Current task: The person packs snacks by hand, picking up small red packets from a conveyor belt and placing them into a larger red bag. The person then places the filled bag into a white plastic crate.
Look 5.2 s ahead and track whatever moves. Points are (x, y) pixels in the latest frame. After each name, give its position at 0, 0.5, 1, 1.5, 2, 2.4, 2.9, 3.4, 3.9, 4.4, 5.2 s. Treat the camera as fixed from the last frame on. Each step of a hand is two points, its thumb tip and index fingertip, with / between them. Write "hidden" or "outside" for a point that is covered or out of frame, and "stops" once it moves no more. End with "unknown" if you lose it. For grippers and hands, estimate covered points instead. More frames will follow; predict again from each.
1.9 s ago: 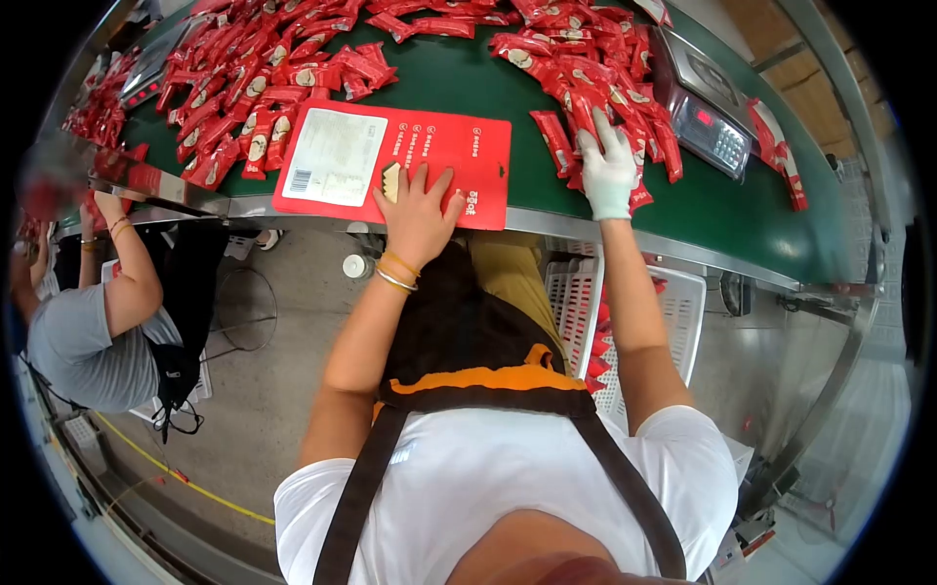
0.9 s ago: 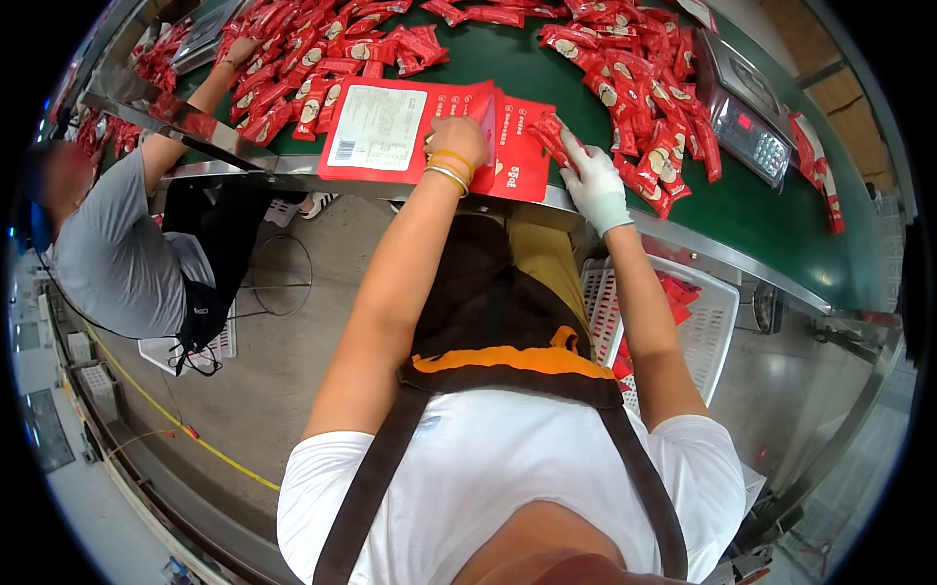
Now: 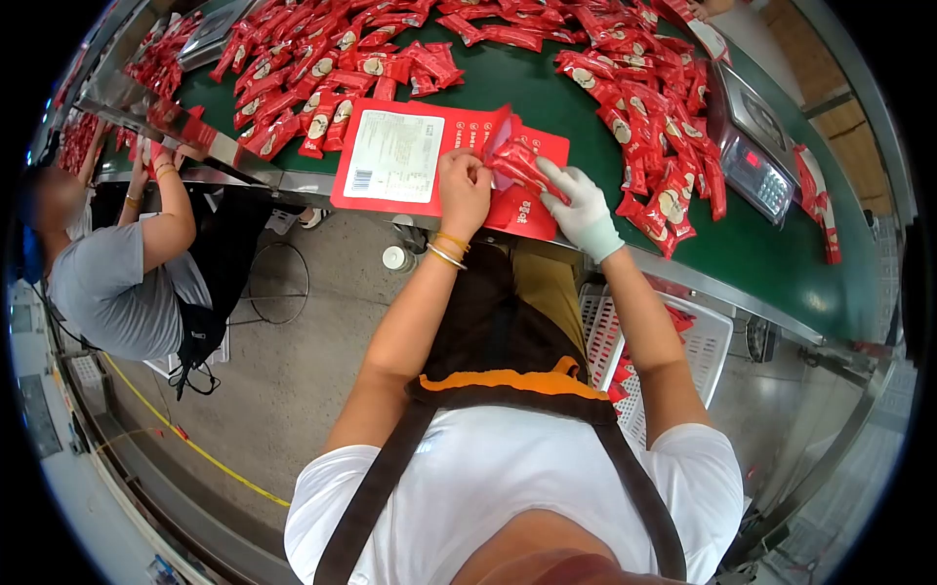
large red snack bag: (442, 164) (486, 165) stops
small red snack packets: hidden hidden hidden (643, 218) (644, 215) (614, 210) hidden hidden hidden hidden hidden
small red snack packets: hidden hidden hidden hidden (615, 149) (615, 149) (615, 149) (627, 136) (598, 183) (595, 195) hidden
left hand: (484, 165)/(480, 167) (567, 173)/(565, 167) (483, 111)/(483, 113) (488, 137)/(485, 100) (489, 137)/(483, 103) unknown
right hand: (547, 194)/(542, 157) (513, 180)/(498, 155) (505, 177)/(492, 161) (536, 180)/(537, 170) (667, 236)/(675, 205) (641, 239)/(637, 207) (504, 179)/(494, 173) (616, 148)/(629, 129) (608, 202)/(613, 168) (600, 211)/(600, 178) (605, 147)/(618, 122)

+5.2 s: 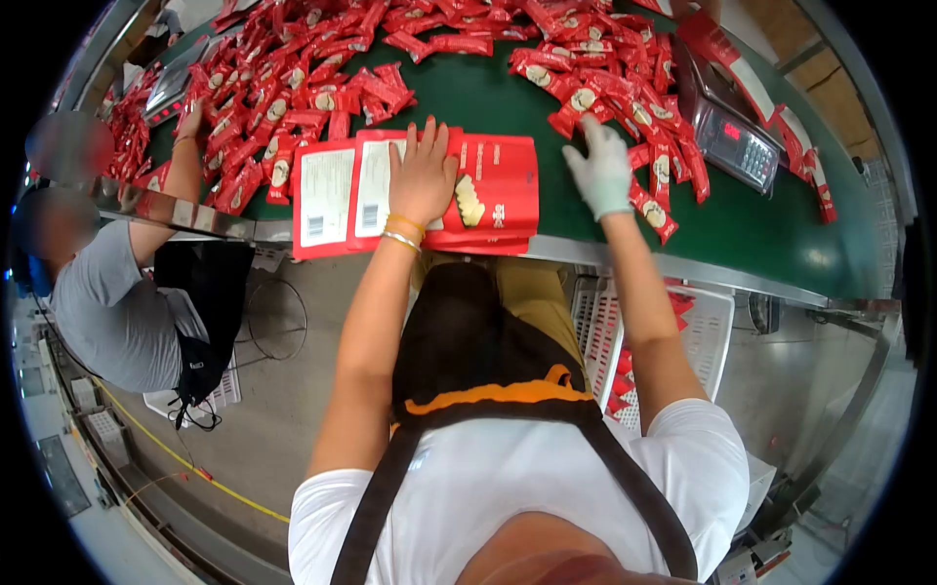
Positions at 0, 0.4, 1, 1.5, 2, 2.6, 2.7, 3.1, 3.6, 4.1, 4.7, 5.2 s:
large red snack bag: (445, 187) (444, 186) (433, 191) (437, 183) (669, 62) (758, 109) (758, 109) (758, 109) (809, 218) (683, 393) (671, 322) hidden
large red snack bag: (322, 199) (322, 199) (322, 199) (322, 199) (388, 191) (380, 188) (380, 188) (380, 188) (380, 188) (380, 188) (375, 180) (381, 187)
stack of flat red bags: hidden hidden hidden hidden (516, 194) (494, 175) (494, 175) (494, 175) (494, 175) (494, 175) (481, 194) (494, 206)
small red snack packets: (597, 143) (559, 211) hidden hidden hidden hidden hidden hidden hidden hidden hidden hidden
small red snack packets: hidden hidden hidden hidden (648, 210) (648, 210) (648, 210) (648, 210) (648, 210) (648, 210) (648, 210) (630, 202)
left hand: (451, 156)/(440, 123) (451, 154)/(440, 122) (461, 163)/(447, 128) (475, 131)/(472, 125) (534, 189)/(527, 159) (540, 222)/(527, 183) (540, 221)/(526, 183) (539, 219)/(529, 182) (537, 218)/(529, 182) (532, 221)/(534, 192) (449, 223)/(454, 191) (436, 220)/(441, 192)
right hand: (568, 147)/(579, 119) (545, 198)/(546, 186) (446, 196)/(436, 173) (529, 159)/(535, 136) (701, 101)/(700, 96) (766, 207)/(749, 198) (760, 222)/(747, 214) (772, 206)/(751, 196) (822, 241)/(824, 226) (691, 391)/(687, 399) (679, 333)/(681, 330) (644, 225)/(647, 197)

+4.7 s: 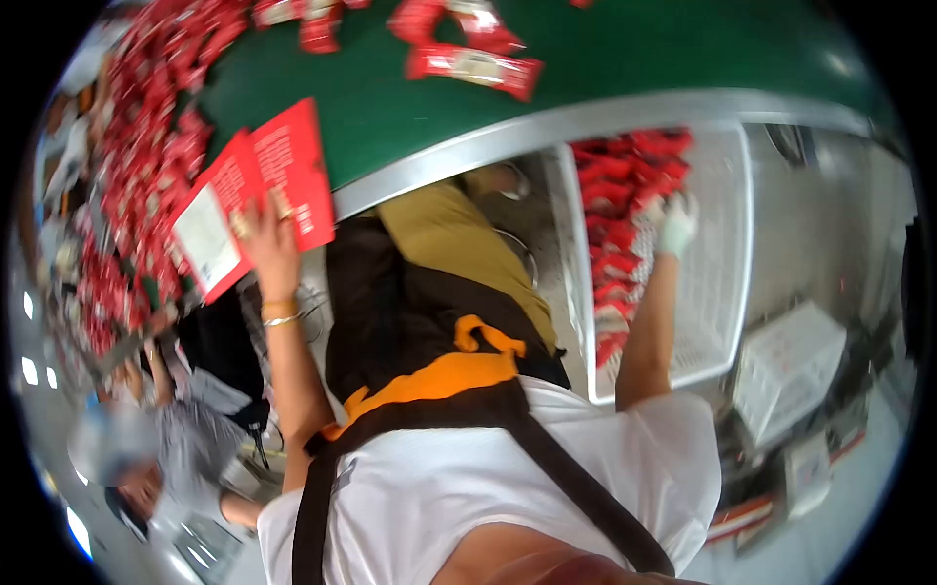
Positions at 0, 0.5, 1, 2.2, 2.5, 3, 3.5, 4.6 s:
large red snack bag: (220, 219) (228, 220) (237, 220) (247, 205) (233, 222) (242, 205) (296, 175) (277, 181)
stack of flat red bags: (290, 173) (306, 175) (290, 179) (197, 248) stops
small red snack packets: (473, 69) (447, 69) (472, 6) (367, 109) (273, 174) hidden hidden hidden
left hand: (283, 217)/(268, 188) (270, 225)/(258, 198) (329, 216)/(307, 183) (284, 160)/(278, 145) (275, 198)/(268, 193) (297, 206)/(296, 200) (251, 136)/(257, 133) (241, 176)/(217, 151)
right hand: (674, 190)/(679, 183) (482, 88)/(458, 48) (471, 33)/outside (401, 136)/(361, 95) (323, 181)/(273, 170) (299, 156)/(284, 148) (296, 167)/(284, 155) outside

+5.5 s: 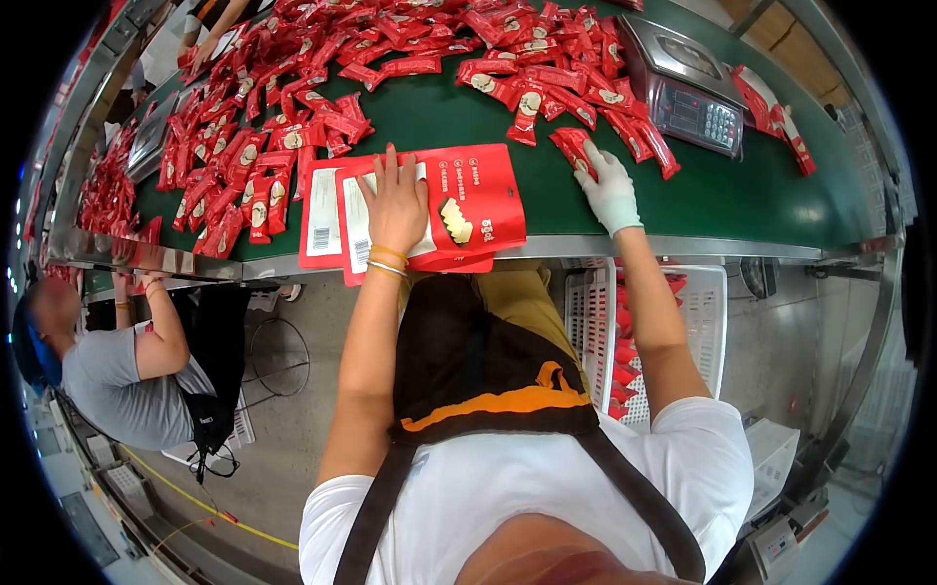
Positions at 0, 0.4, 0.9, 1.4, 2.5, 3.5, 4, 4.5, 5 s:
large red snack bag: (432, 209) (428, 209) (426, 209) hidden (426, 211) (428, 210) (422, 210) (407, 216) (392, 211)
small red snack packets: (574, 148) (531, 191) hidden hidden hidden hidden hidden hidden hidden
small red snack packets: (488, 82) (488, 82) (488, 82) (462, 74) hidden hidden hidden hidden hidden
small red snack packet: hidden hidden hidden hidden (532, 96) (532, 96) (535, 154) hidden hidden
right hand: (584, 168)/(591, 135) (537, 204)/(521, 175) (498, 177)/(493, 172) (476, 72)/(475, 55) (454, 195)/(440, 181) (494, 160)/(484, 149) (542, 167)/(542, 146) (464, 216)/(444, 202) (413, 210)/(402, 191)

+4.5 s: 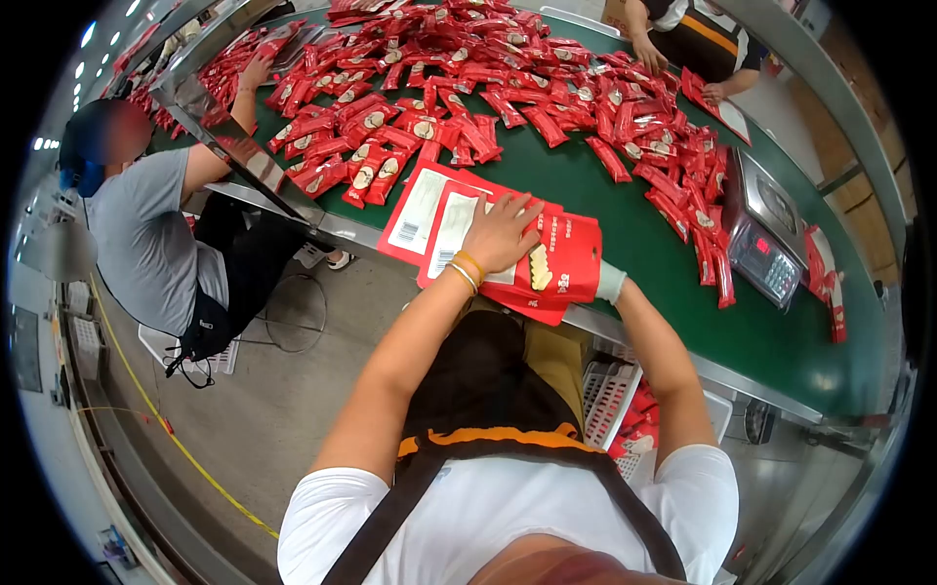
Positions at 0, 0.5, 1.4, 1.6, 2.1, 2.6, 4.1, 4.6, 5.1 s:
large red snack bag: (512, 249) (498, 238) (653, 206) (765, 203) (785, 226) (785, 226) (652, 483) (648, 444) hidden
stack of flat red bags: (417, 215) (417, 215) (417, 215) (417, 215) (417, 215) (417, 215) (485, 229) (510, 234) (515, 241)
left hand: (536, 230)/(536, 200) (551, 240)/(552, 212) (601, 223)/(604, 207) (564, 278)/(563, 249) (564, 283)/(563, 253) (565, 280)/(564, 252) (560, 281)/(568, 256) (570, 286)/(579, 261) (553, 279)/(567, 246)
right hand: (553, 271)/(540, 251) (510, 245)/(505, 224) (686, 224)/(684, 224) (762, 225)/(768, 227) (784, 309)/(766, 298) (768, 322)/(757, 315) (661, 484)/(653, 490) (638, 446)/(637, 443) (666, 374)/(667, 363)

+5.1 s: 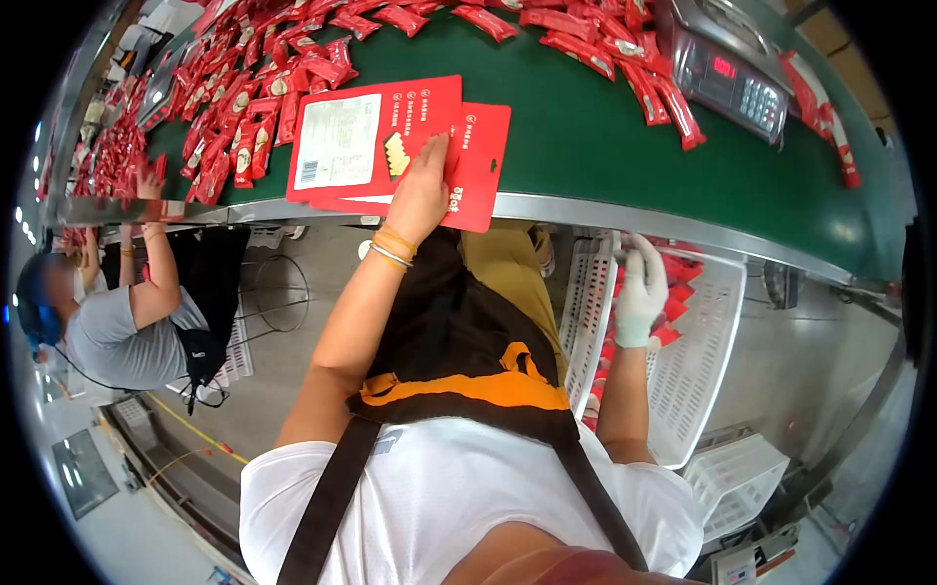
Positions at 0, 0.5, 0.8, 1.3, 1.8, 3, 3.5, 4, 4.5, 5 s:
small red snack packet: hidden (486, 20) (486, 20) (486, 20) (486, 20) (486, 20) (467, 42) (485, 56) (477, 71) (477, 71)
left hand: (442, 175)/(443, 132) (459, 199)/(470, 155) (463, 205)/(452, 154) (350, 175)/(336, 154) stops
right hand: (629, 251)/(627, 235) (486, 159)/(500, 145) (467, 152)/(485, 118) (664, 79)/(679, 78) outside (502, 51)/(490, 34) (450, 69)/(451, 47) (498, 94)/(491, 72) (513, 182)/(522, 156) (514, 183)/(521, 159)

